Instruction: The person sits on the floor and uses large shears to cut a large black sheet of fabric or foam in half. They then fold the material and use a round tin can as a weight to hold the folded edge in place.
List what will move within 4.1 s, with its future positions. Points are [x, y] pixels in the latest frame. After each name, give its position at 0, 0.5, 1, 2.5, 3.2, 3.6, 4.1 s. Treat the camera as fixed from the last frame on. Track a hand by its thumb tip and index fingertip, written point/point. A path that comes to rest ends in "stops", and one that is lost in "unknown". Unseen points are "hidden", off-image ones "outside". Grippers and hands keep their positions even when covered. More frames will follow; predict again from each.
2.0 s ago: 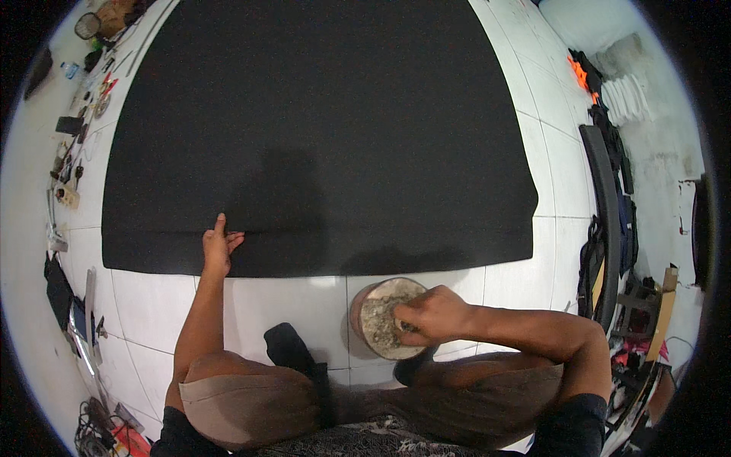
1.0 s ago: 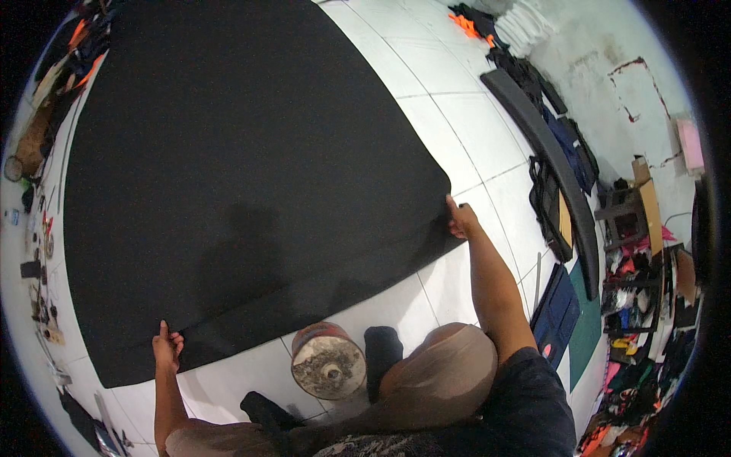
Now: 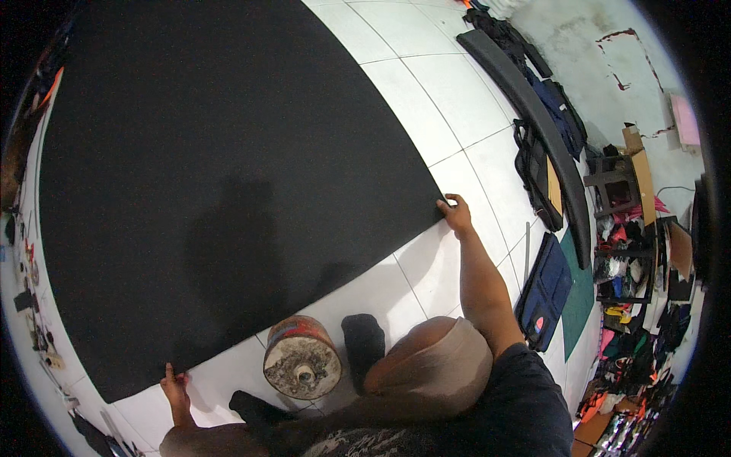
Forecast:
large black fabric sheet: [211, 183] [212, 183] [227, 197] [206, 225] [183, 226] [208, 140] [208, 140]
left hand: [166, 362]/[175, 374] [167, 363]/[176, 374] [169, 363]/[178, 373] [175, 366]/[186, 376] [148, 382]/[159, 386] [191, 343]/[166, 330] [195, 343]/[170, 329]
right hand: [437, 201]/[444, 196] [439, 203]/[445, 200] [442, 200]/[447, 201] [342, 274]/[332, 255] [339, 287]/[324, 269] [343, 291]/[328, 269] [343, 374]/[325, 358]

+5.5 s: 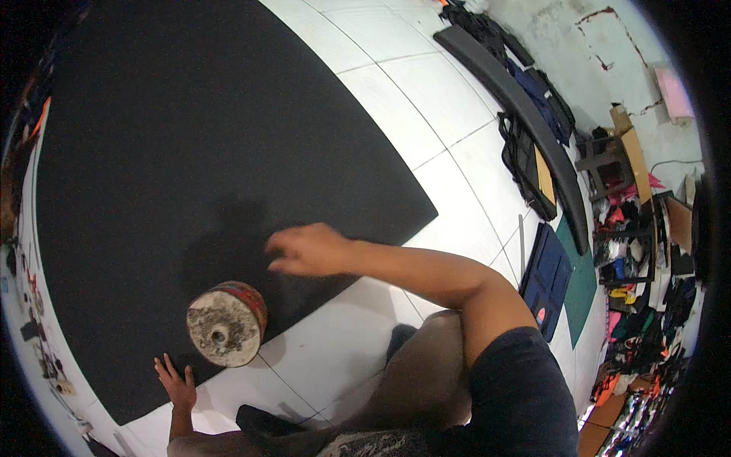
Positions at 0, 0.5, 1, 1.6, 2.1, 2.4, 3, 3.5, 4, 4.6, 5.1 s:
large black fabric sheet: [194, 177] [194, 177] [194, 177] [194, 177] [201, 112] [197, 112] [205, 121] stops
left hand: [186, 369]/[164, 355] [88, 335]/[82, 326] [316, 180]/[308, 169] [386, 204]/[395, 188] [413, 187]/[385, 204] [392, 204]/[373, 206] [396, 201]/[391, 207] [392, 204]/[387, 210] stops
right hand: [277, 269]/[272, 247] [413, 248]/[421, 221] [454, 216]/[453, 209] [408, 222]/[425, 216] [401, 210]/[405, 205] [397, 218]/[394, 214] [398, 218]/[411, 198] [397, 221]/[406, 203] [392, 228]/[401, 209] [392, 230]/[399, 210] [393, 223]/[400, 210]

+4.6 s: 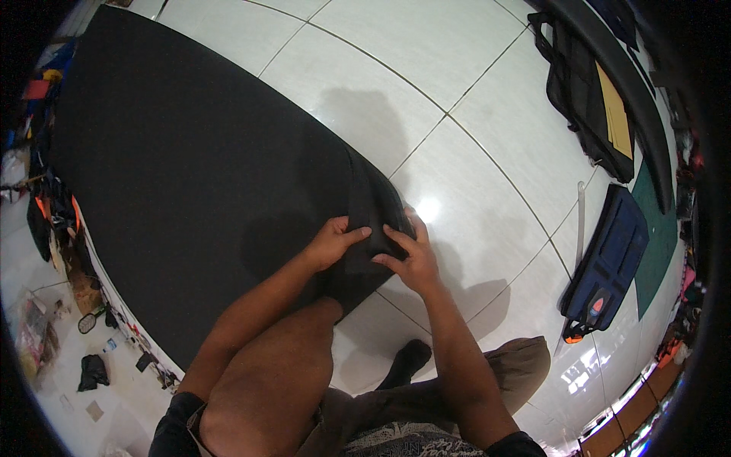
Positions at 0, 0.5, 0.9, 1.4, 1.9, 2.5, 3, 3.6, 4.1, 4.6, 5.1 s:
large black fabric sheet: [188, 166] [189, 166] [189, 169] [189, 169] [188, 169] [187, 171] [188, 170] [188, 168] [187, 169] [189, 171] [121, 138]
left hand: [368, 230]/[372, 231] [369, 230]/[371, 235] [367, 231]/[370, 235] [367, 230]/[369, 236] [367, 231]/[371, 235] [368, 230]/[369, 236] [369, 229]/[371, 237] [370, 230]/[365, 241] [372, 229]/[364, 242] [378, 232]/[375, 218] [367, 201]/[353, 184]
right hand: [377, 261]/[387, 228] [372, 258]/[387, 229] [379, 248]/[395, 222] [378, 250]/[391, 224] [373, 252]/[393, 220] [373, 255]/[387, 226] [374, 254]/[387, 226] [375, 254]/[389, 226] [377, 252]/[391, 225] [427, 218]/[428, 207] [430, 268]/[426, 268]

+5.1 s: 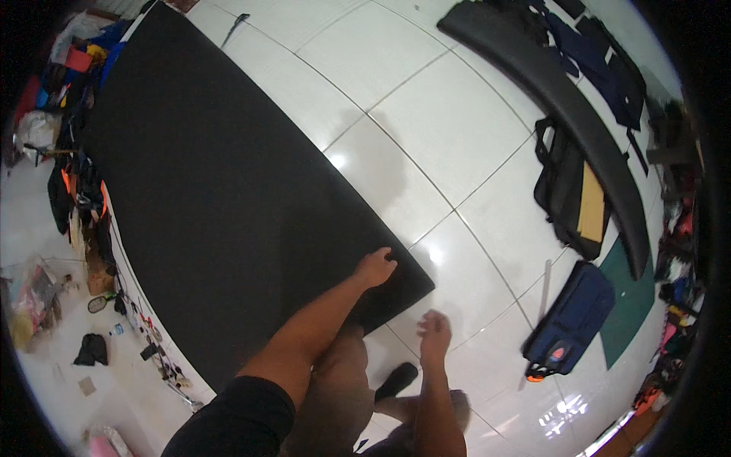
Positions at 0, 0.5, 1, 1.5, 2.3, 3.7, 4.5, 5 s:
left hand: [396, 263]/[387, 248] [267, 356]/[265, 354] [250, 183]/[262, 199] [220, 92]/[233, 104] [230, 16]/[236, 28] [237, 52]/[232, 56] stops
right hand: [430, 314]/[427, 314] [524, 424]/[525, 414] [594, 7]/[595, 19] outside outside [260, 13]/[264, 11] [256, 29]/[265, 25] [251, 33]/[260, 29]

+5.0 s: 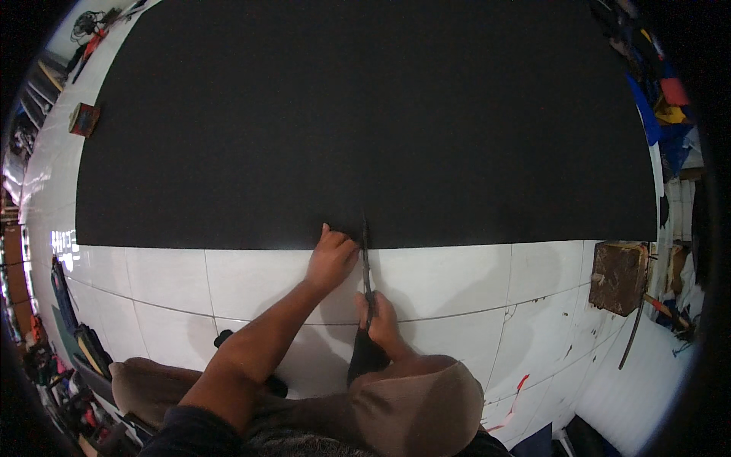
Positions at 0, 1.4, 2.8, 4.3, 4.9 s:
large shears: [367, 274] [369, 205] [365, 115] [364, 51] [360, 47]
left hand: [355, 252]/[355, 246] [346, 275]/[355, 246] [348, 289]/[353, 257] [358, 265]/[351, 242] [335, 100]/[323, 86]
right hand: [356, 298]/[364, 310] [358, 229]/[366, 250] [355, 138]/[361, 163] [354, 58]/[358, 77] [354, 67]/[358, 87]

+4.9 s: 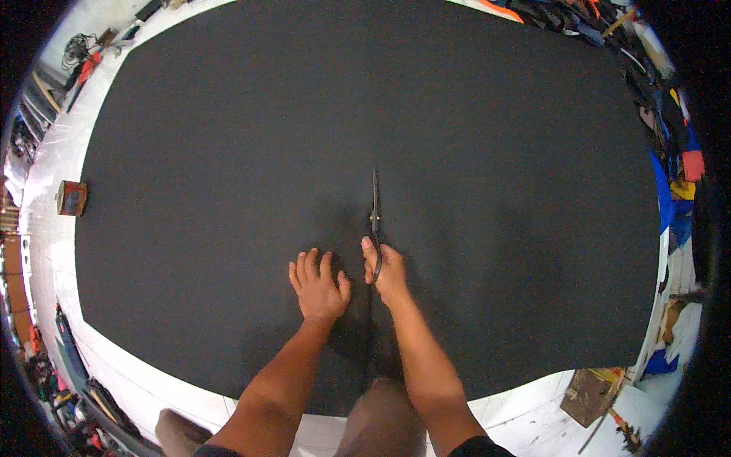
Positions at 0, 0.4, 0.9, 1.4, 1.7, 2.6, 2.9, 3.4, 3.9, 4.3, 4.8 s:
large shears: [375, 218] [366, 197] [375, 150] [373, 116] [376, 92] [375, 96] [372, 78] [374, 51] [375, 29] [373, 18] [374, 13]
left hand: [340, 274]/[327, 254] [331, 283]/[318, 263] [338, 287]/[324, 267] [337, 293]/[324, 273] [339, 293]/[324, 273] [335, 93]/[320, 78] [332, 98]/[317, 83] [334, 102]/[319, 87] [334, 107]/[319, 92] [334, 111]/[319, 96] [335, 115]/[319, 98]
right hand: [364, 241]/[367, 262] [356, 222]/[359, 243] [362, 169]/[368, 195] [362, 127]/[367, 153] [364, 102]/[368, 126] [364, 108]/[370, 130] [362, 88]/[367, 109] [366, 56]/[369, 77] [365, 35]/[369, 55] [366, 21]/[368, 39] [364, 14]/[369, 31]

